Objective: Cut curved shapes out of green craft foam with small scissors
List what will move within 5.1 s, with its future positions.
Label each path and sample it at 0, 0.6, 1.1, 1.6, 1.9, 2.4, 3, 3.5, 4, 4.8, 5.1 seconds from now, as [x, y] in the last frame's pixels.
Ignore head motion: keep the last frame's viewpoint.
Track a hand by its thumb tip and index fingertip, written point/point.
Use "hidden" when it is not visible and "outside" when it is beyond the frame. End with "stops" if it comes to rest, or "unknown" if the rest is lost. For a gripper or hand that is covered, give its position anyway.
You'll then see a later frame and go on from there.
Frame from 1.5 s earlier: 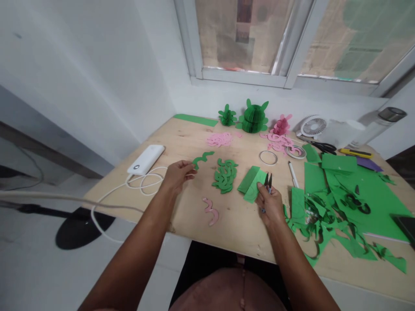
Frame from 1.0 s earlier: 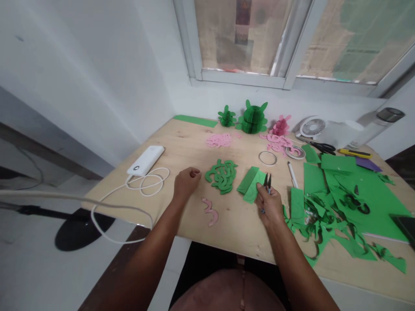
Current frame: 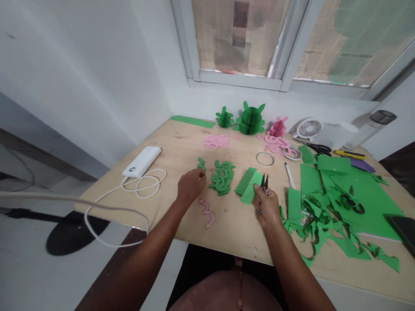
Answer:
wavy green foam cutout: [202, 165] [204, 173] [204, 169] hidden hidden hidden hidden hidden hidden hidden hidden
left hand: [203, 177]/[204, 176] [202, 186]/[206, 181] [210, 181]/[217, 180] [205, 175]/[211, 175] [207, 175]/[212, 177] [215, 172]/[216, 164] [213, 168]/[215, 163] [223, 165]/[223, 162] [224, 163]/[226, 161] [230, 160]/[229, 160] [213, 162]/[215, 158]

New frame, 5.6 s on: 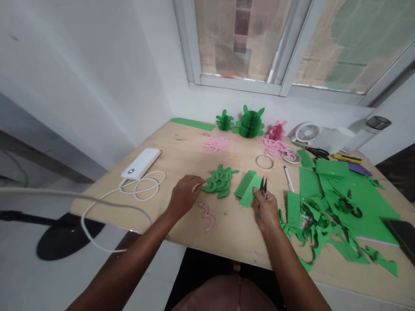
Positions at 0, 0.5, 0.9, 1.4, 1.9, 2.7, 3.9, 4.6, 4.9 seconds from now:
left hand: [200, 186]/[207, 184] [220, 167]/[220, 166] [221, 164]/[221, 164] [208, 174]/[210, 175] [208, 192]/[209, 196] [201, 183]/[200, 177] [211, 192]/[219, 179] [220, 189]/[222, 172] [208, 225]/[212, 213]

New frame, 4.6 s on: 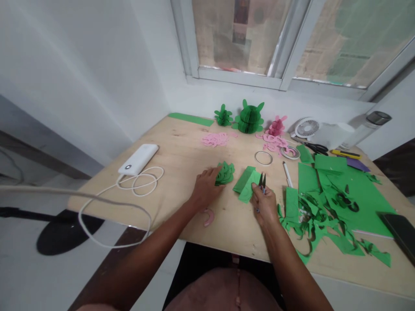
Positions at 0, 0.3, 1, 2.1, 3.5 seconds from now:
small scissors: [262, 185] [261, 185] [270, 187] [267, 186] [253, 188]
green foam rectangle: [249, 187] [249, 187] [249, 187] [265, 176] [247, 162]
pink 3-shaped foam cutout: [208, 216] [207, 213] [192, 190] stops
left hand: [219, 184]/[221, 168] [207, 220]/[211, 208] [240, 195]/[242, 189] [256, 182]/[250, 187] [250, 169]/[246, 176]
right hand: [253, 183]/[260, 195] [252, 184]/[259, 194] [261, 182]/[268, 194] [260, 181]/[263, 192] [256, 178]/[251, 197]

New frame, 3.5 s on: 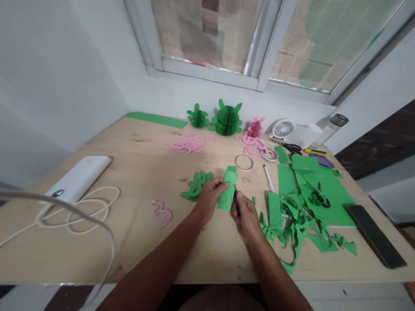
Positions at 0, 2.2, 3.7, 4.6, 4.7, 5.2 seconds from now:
small scissors: [237, 203] [247, 197] [235, 203] stops
green foam rectangle: [228, 191] [227, 179] [217, 183] stops
right hand: [239, 192]/[235, 213] [240, 193]/[240, 201] [239, 192]/[231, 202] stops

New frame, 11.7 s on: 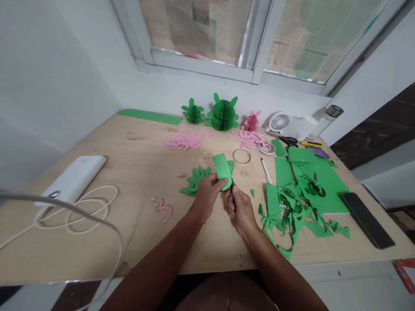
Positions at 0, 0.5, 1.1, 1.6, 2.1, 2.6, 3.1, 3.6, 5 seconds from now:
green foam rectangle: [223, 169] [224, 171] [226, 172] [226, 172] [226, 172] [227, 173] [227, 173] [227, 175] [226, 178]
left hand: [231, 179]/[229, 182] [230, 182]/[230, 183] [230, 182]/[228, 188] [230, 182]/[227, 187] [230, 182]/[227, 187] [229, 181]/[227, 187] [228, 180]/[224, 185] [226, 181]/[221, 187] [224, 186]/[219, 189]

